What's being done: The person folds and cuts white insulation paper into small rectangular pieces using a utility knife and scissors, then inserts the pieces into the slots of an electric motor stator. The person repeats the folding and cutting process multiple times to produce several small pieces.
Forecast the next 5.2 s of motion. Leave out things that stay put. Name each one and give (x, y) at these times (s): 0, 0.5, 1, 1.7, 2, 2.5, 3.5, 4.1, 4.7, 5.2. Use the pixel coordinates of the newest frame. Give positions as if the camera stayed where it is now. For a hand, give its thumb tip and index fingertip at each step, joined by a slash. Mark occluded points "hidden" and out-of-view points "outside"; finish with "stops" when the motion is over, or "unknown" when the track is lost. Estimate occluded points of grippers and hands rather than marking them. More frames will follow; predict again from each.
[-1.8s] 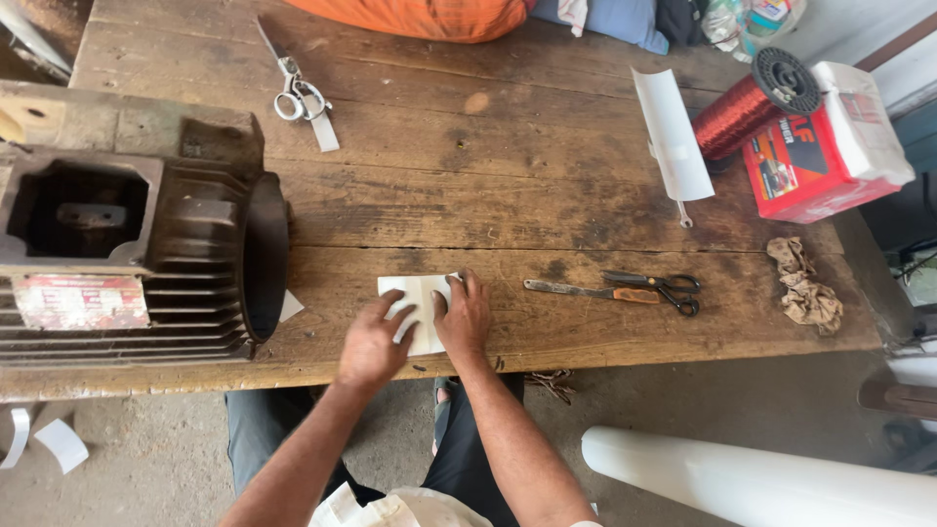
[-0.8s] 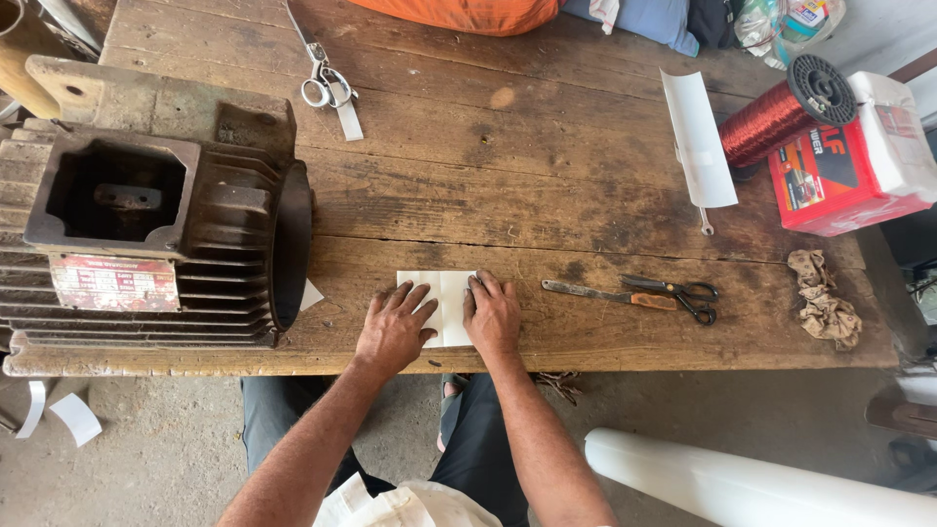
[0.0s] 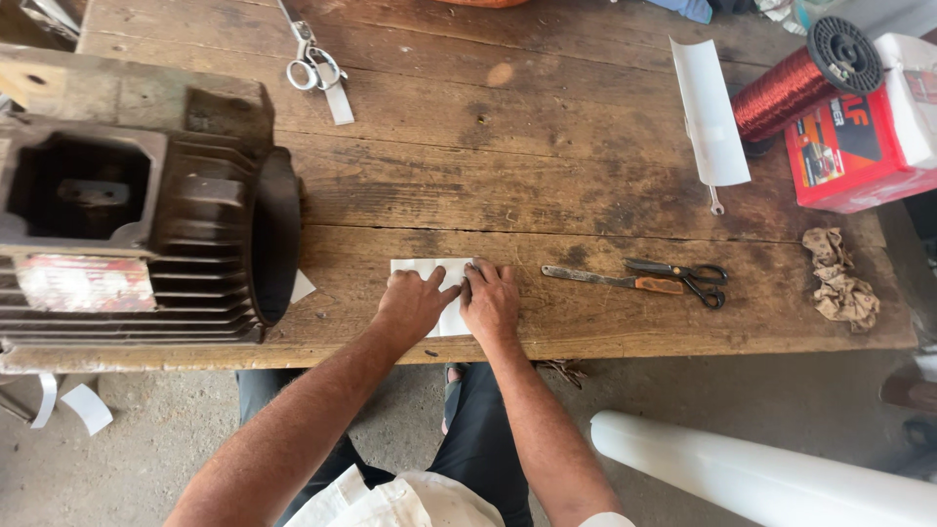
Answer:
wooden-handled knife: (612, 280) (612, 280) (612, 304) (553, 312) (556, 282) (552, 293) (553, 307) (546, 330) (539, 357) (545, 365)
white insulation paper sheet: (433, 296) (435, 296) (434, 296) (437, 295) (438, 293) (436, 296) (426, 294) (442, 297) (461, 303) (457, 291)
left hand: (429, 308)/(457, 284) (430, 306)/(465, 288) (430, 301)/(467, 290) (433, 304)/(465, 289) (437, 305)/(465, 286) (437, 302)/(465, 288) (425, 291)/(469, 266) (451, 314)/(428, 270) (459, 318)/(499, 306) (482, 319)/(493, 299)
right hand: (464, 280)/(467, 267) (489, 342)/(494, 344) (539, 376)/(549, 325) (484, 325)/(485, 320) (487, 272)/(488, 266) (484, 295)/(479, 290) (586, 332)/(595, 292) (540, 356)/(558, 350) (544, 376)/(564, 371) (546, 373)/(568, 383)

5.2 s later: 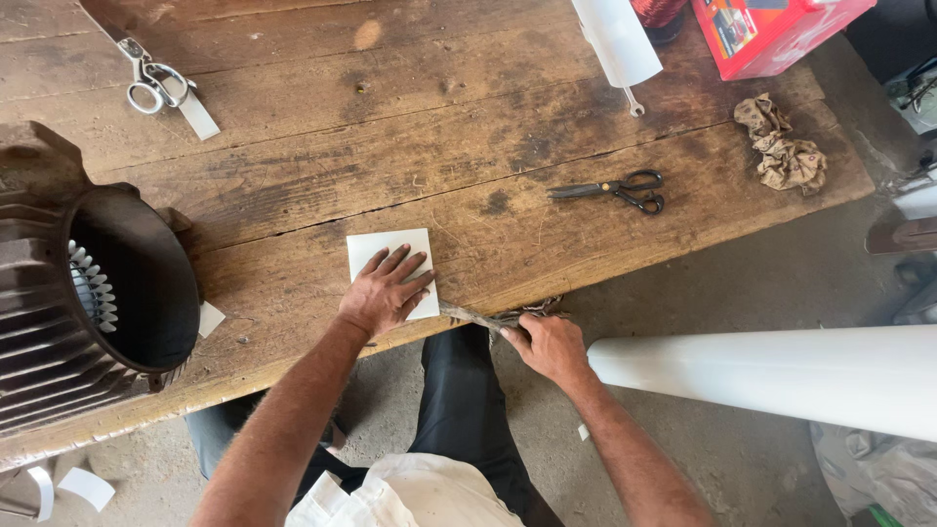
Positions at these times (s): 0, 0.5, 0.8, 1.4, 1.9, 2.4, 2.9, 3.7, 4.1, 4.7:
wooden-handled knife: (493, 325) (467, 337) (470, 342) (311, 366) (466, 311) (496, 207) (496, 207) (496, 207) (496, 207) (496, 235)
white insulation paper sheet: (394, 274) (393, 288) (394, 287) (389, 287) (328, 263) (323, 278) (325, 308) (379, 285) stops
folded white paper square: hidden hidden hidden hidden (371, 252) (372, 255) (428, 178) (468, 168) stops
left hand: (426, 296)/(433, 273) (417, 315)/(433, 293) (417, 318)/(434, 296) (417, 314)/(434, 290) (402, 278)/(357, 229) (354, 303)/(302, 268) (360, 362)/(307, 315) (382, 342)/(344, 293) (371, 321)/(366, 278) (384, 322)/(375, 286)
right hand: (502, 333)/(528, 336) (469, 343)/(492, 352) (476, 356)/(498, 362) (340, 393)/(369, 391) (515, 345)/(519, 346) (420, 287)/(434, 256) (455, 206)/(464, 172) (369, 307)/(367, 288) (374, 316)/(370, 293) (509, 254)/(519, 233)

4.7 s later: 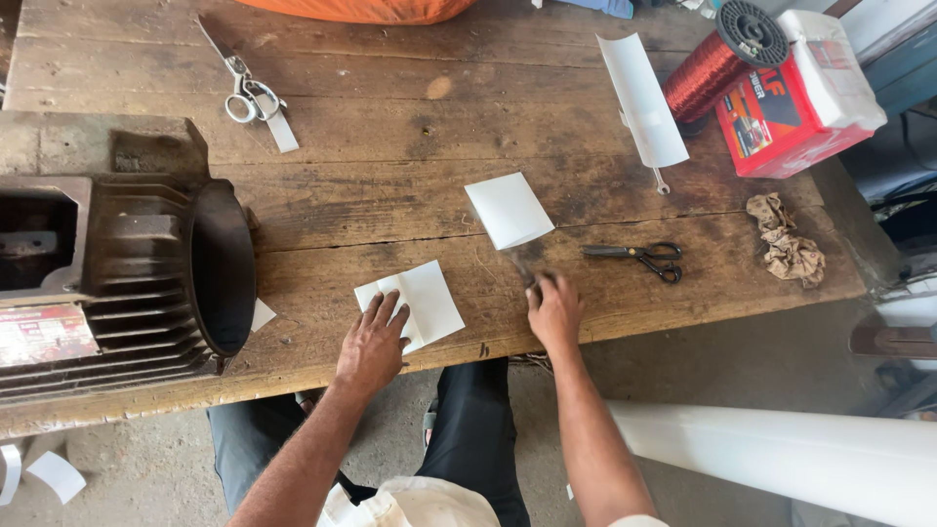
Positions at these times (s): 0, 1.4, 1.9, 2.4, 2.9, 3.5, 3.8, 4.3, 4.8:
wooden-handled knife: (527, 275) (523, 323) (522, 305) (487, 292) (494, 292) (501, 293) (528, 257) (523, 262) (523, 262)
white insulation paper sheet: (410, 309) (407, 307) (405, 306) (406, 308) (407, 312) (406, 318) (422, 339) (404, 322) (392, 318)
left hand: (408, 342)/(404, 306) (411, 342)/(407, 309) (412, 340)/(404, 307) (415, 345)/(393, 299) (414, 350)/(381, 290) (403, 388)/(399, 315) (399, 373)/(405, 347) (386, 309)/(361, 280) (401, 341)/(401, 311)
right hand: (528, 294)/(539, 277) (479, 330)/(470, 318) (478, 294)/(470, 290) (418, 319)/(424, 309) (410, 276)/(407, 268) (453, 335)/(447, 337) (468, 296)/(454, 280) (421, 322)/(430, 307) (430, 297)/(423, 290)

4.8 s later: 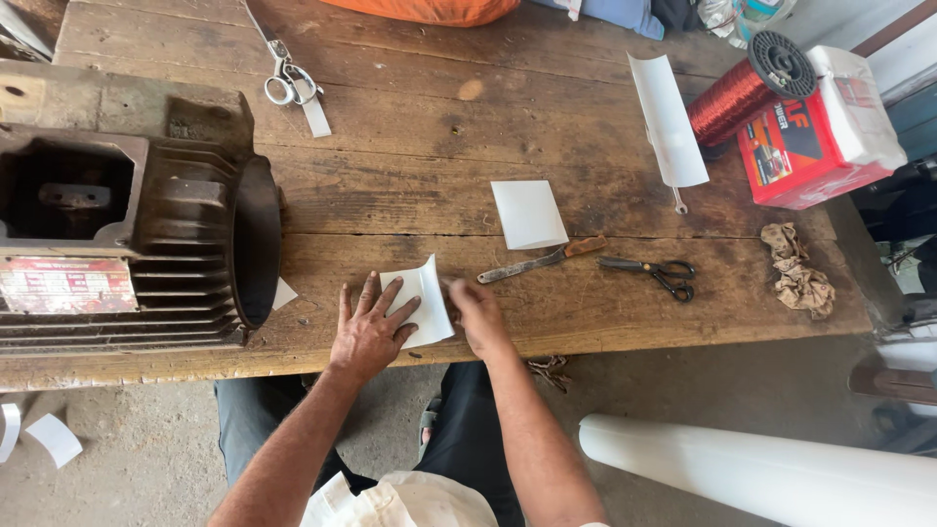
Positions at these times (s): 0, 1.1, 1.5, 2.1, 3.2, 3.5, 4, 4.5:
wooden-handled knife: (542, 261) (542, 261) (542, 261) (542, 261) (542, 261) (542, 261) (532, 308) (500, 306)
left hand: (417, 329)/(418, 300) (402, 341)/(393, 300) (402, 340)/(393, 299) (400, 340)/(399, 301) (399, 338)/(405, 294) (397, 333)/(408, 295) (403, 331)/(409, 291) (414, 335)/(408, 292)
right hand: (449, 288)/(441, 281) (412, 295)/(416, 282) (412, 295)/(416, 281) (411, 297)/(416, 281) (427, 364)/(431, 360) (490, 297)/(500, 272) (514, 357)/(506, 343) (439, 326)/(445, 314)

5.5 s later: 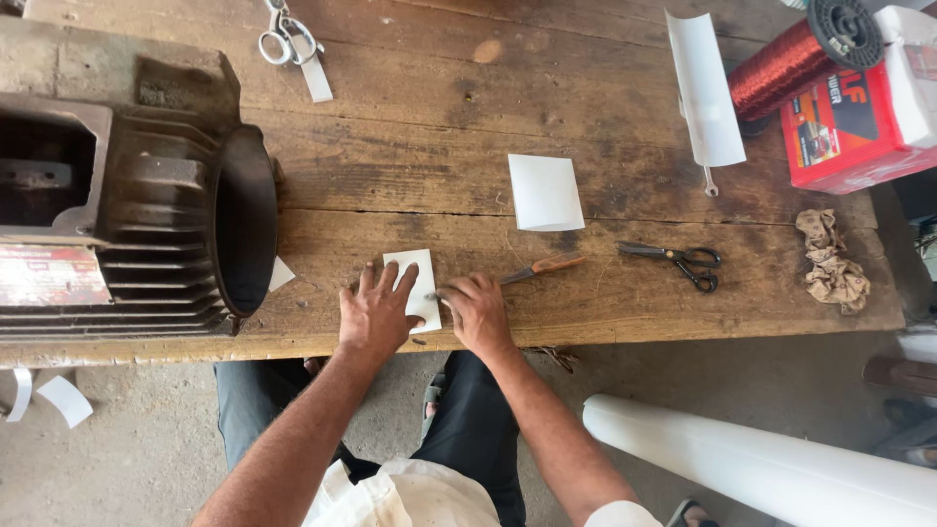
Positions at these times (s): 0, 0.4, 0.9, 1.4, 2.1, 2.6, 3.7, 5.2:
wooden-handled knife: (512, 278) (529, 300) (536, 247) (520, 274) (498, 363) (496, 362) (527, 290) (537, 273)
white insulation paper sheet: (411, 291) (409, 293) (406, 288) (414, 306) (434, 319) (436, 319) (393, 271) (388, 302)
left hand: (421, 324)/(410, 264) (408, 321)/(431, 274) (394, 299)/(418, 272) (423, 320)/(416, 300) (443, 338)/(470, 322) (444, 340)/(467, 316) (417, 290)/(380, 237) (389, 326)/(384, 292)
right hand: (446, 304)/(442, 293) (473, 335)/(463, 329) (576, 263)/(565, 230) (549, 301)/(554, 291) (494, 365)/(513, 364) (496, 375)/(516, 379) (551, 323)/(561, 325) (406, 283)/(403, 270)

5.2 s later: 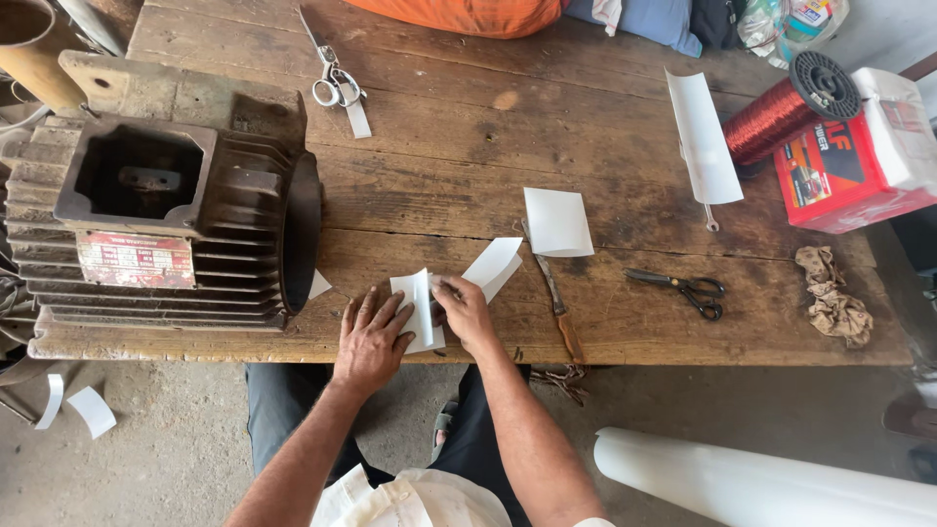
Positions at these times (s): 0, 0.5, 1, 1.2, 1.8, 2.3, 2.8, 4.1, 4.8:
left hand: (414, 333)/(409, 302) (392, 317)/(389, 287) (409, 336)/(401, 294) stops
right hand: (430, 295)/(427, 283) (409, 307)/(408, 287) (412, 302)/(414, 280) (415, 305)/(413, 281) (416, 306)/(411, 281) (417, 307)/(411, 282) (417, 307)/(411, 281) (518, 311)/(528, 314) (517, 244)/(525, 230)

